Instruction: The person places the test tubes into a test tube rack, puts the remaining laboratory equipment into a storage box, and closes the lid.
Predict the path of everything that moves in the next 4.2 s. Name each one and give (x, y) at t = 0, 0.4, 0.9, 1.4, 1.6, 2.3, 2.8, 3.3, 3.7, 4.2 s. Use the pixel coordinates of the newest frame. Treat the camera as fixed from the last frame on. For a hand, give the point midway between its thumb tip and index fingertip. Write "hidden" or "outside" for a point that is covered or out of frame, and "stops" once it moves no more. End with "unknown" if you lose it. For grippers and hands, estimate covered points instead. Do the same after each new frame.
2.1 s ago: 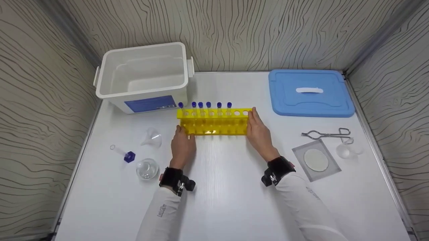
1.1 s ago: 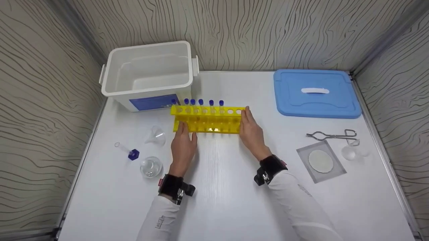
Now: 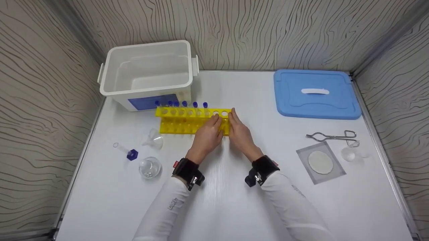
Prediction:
yellow test tube rack with blue-capped tubes: (194, 120) (190, 121) (190, 121) (176, 120) (171, 120) (154, 122) (150, 122) stops
left hand: (227, 129) (226, 127) (224, 126) (209, 123) (204, 122) (187, 123) (184, 123) (183, 123) (188, 107) (181, 94)
right hand: (235, 124) (232, 124) (233, 125) (239, 127) (241, 127) (239, 123) (231, 117) (220, 114) (214, 111) (215, 108)

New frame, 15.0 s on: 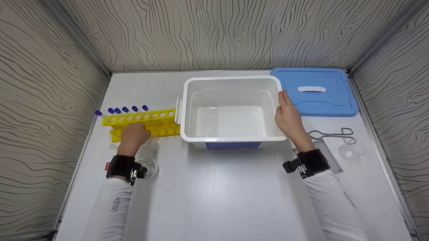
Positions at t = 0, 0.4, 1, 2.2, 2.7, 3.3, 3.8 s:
clear funnel: (150, 145) (150, 145) (149, 145) (156, 127) (175, 111) (204, 110) (206, 118)
left hand: (153, 137) (151, 137) (151, 145) (157, 130) (174, 108) (202, 107) (205, 117)

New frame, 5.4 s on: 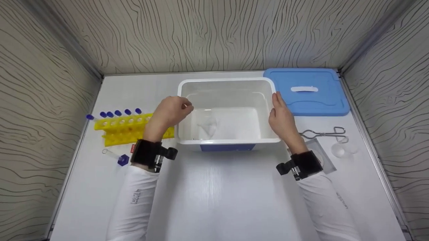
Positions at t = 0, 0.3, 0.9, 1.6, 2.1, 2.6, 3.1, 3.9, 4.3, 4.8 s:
small graduated cylinder with blue hexagonal base: (115, 156) (115, 156) (115, 156) (115, 156) (115, 156) (118, 154) (115, 141) (115, 116) (132, 107) (161, 100)
left hand: (198, 113) (177, 110) (137, 125) (120, 144) (121, 153) (118, 157) (114, 143) (115, 120) (133, 111) (163, 105)

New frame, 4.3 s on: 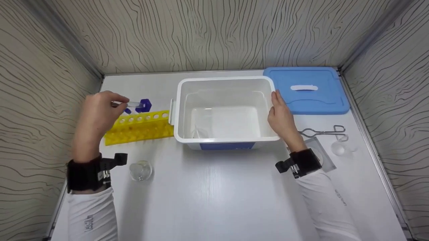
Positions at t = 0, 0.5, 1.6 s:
small graduated cylinder with blue hexagonal base: (130, 104) (159, 98) (195, 109)
left hand: (132, 109) (162, 103) (200, 110)

